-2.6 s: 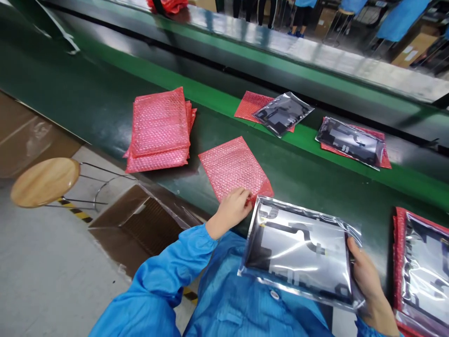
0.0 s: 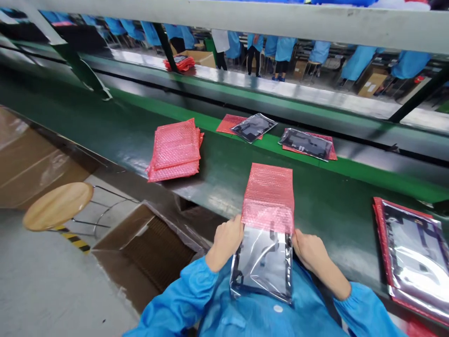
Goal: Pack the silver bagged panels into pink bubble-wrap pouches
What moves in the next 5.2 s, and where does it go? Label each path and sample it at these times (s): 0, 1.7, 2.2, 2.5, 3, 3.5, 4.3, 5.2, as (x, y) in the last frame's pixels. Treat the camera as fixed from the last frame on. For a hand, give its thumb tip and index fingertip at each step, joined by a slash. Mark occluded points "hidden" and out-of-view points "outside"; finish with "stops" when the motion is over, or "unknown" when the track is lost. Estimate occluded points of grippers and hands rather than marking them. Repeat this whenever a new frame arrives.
pink bubble-wrap pouch: (269, 198) (166, 146) (170, 144) stops
silver bagged panel: (254, 126) (254, 126) (231, 121) (232, 129) (265, 198) (306, 220) (302, 232) (307, 234)
pink bubble-wrap pouch: (232, 124) (232, 124) (232, 124) (200, 117) (241, 164) (243, 172) hidden (235, 177)
right hand: (293, 235)/(294, 244) (194, 159)/(202, 161) (228, 126)/(232, 126) (233, 131)/(233, 136) (266, 211)/(261, 233) (294, 236)/(286, 248) (328, 237)/(343, 255) (340, 229)/(336, 232)

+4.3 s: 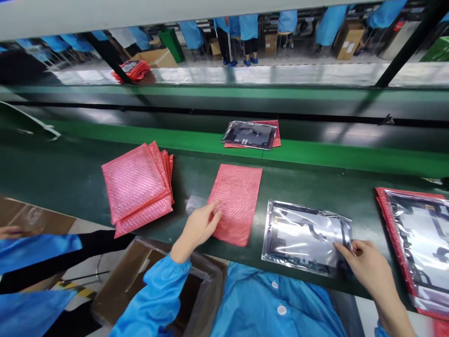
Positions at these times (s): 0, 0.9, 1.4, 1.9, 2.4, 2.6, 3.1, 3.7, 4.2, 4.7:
silver bagged panel: (307, 239) (312, 240) (294, 224) (279, 210) (287, 206) (289, 219) (269, 291) (271, 297) outside hidden
pink bubble-wrap pouch: hidden (223, 195) (218, 197) (216, 199) (223, 204) (229, 195) (257, 200) (267, 222) (265, 275) (210, 275)
right hand: (336, 242)/(355, 260) (347, 234)/(343, 234) (320, 213)/(320, 214) (307, 199)/(305, 202) (315, 201)/(311, 203) (316, 223)/(310, 223) (289, 222)/(287, 216) (304, 267)/(306, 275) (326, 328)/outside (238, 208)/(249, 223)

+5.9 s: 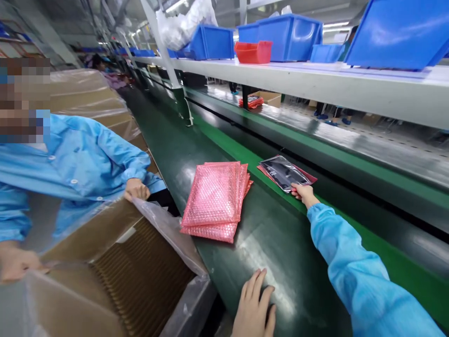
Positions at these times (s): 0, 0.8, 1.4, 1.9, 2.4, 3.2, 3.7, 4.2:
silver bagged panel: hidden (327, 305) (349, 318) outside outside outside hidden hidden
pink bubble-wrap pouch: hidden (323, 322) (288, 251) (306, 267) (298, 255) stops
left hand: (268, 309)/(275, 294) (296, 269)/(294, 276) (273, 235)/(273, 241) (294, 276)/(291, 257) (306, 299)/(308, 306) (317, 310)/(314, 305) (310, 305)/(312, 312) (313, 295)/(314, 301)

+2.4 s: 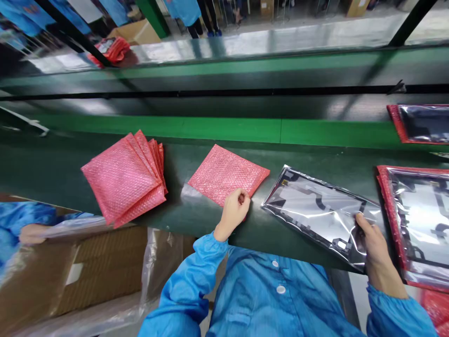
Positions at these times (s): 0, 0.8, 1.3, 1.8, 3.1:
silver bagged panel: (323, 216) (313, 226) hidden hidden (292, 206)
pink bubble-wrap pouch: (228, 178) (231, 177) (229, 175) (229, 176) (221, 185)
left hand: (245, 198)/(247, 200) (254, 198)/(252, 197) (249, 199)/(251, 202) (247, 193)/(247, 195) (234, 219)/(235, 221)
right hand: (351, 216)/(355, 221) (346, 214)/(345, 220) unknown

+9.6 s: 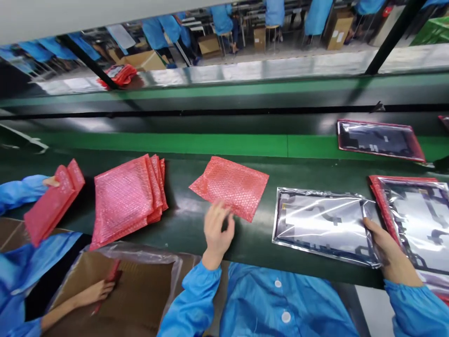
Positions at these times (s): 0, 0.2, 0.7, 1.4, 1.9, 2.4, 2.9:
silver bagged panel: (326, 226) (323, 225) (314, 226) (300, 208) (290, 196) (292, 198) (270, 220)
pink bubble-wrap pouch: (231, 186) (231, 184) (227, 190) (227, 193) (224, 192) (230, 202) (221, 182)
left hand: (230, 215)/(225, 206) (256, 214)/(254, 205) (243, 207)/(244, 206) (248, 219)/(250, 214) (246, 223)/(250, 228) (266, 227)/(270, 230) (244, 217)/(240, 209)
right hand: (354, 221)/(348, 221) (353, 224)/(344, 217) (343, 222)/(341, 220) (323, 196)/(324, 202) (311, 181)/(309, 186) (315, 185)/(313, 193) (312, 221)/(297, 218)

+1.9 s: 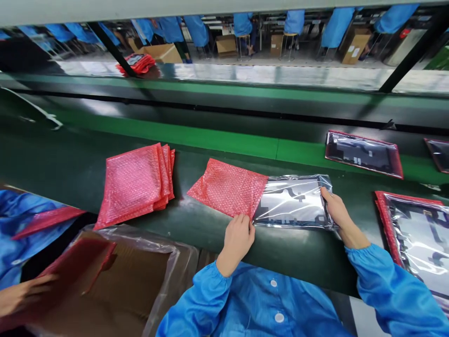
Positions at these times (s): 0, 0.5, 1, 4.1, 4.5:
silver bagged panel: (293, 201) (295, 203) (274, 221) hidden hidden
pink bubble-wrap pouch: (229, 189) (233, 200) (227, 179) (130, 181) (130, 181)
silver bagged panel with pink pouch: (363, 154) (363, 154) (363, 154) hidden (271, 149)
left hand: (247, 223)/(250, 228) (267, 229)/(270, 232) (248, 216)/(243, 208) (211, 211)/(210, 223) (217, 207)/(216, 215)
right hand: (316, 189)/(313, 194) (320, 193)/(316, 201) (314, 227)/(298, 223) unknown

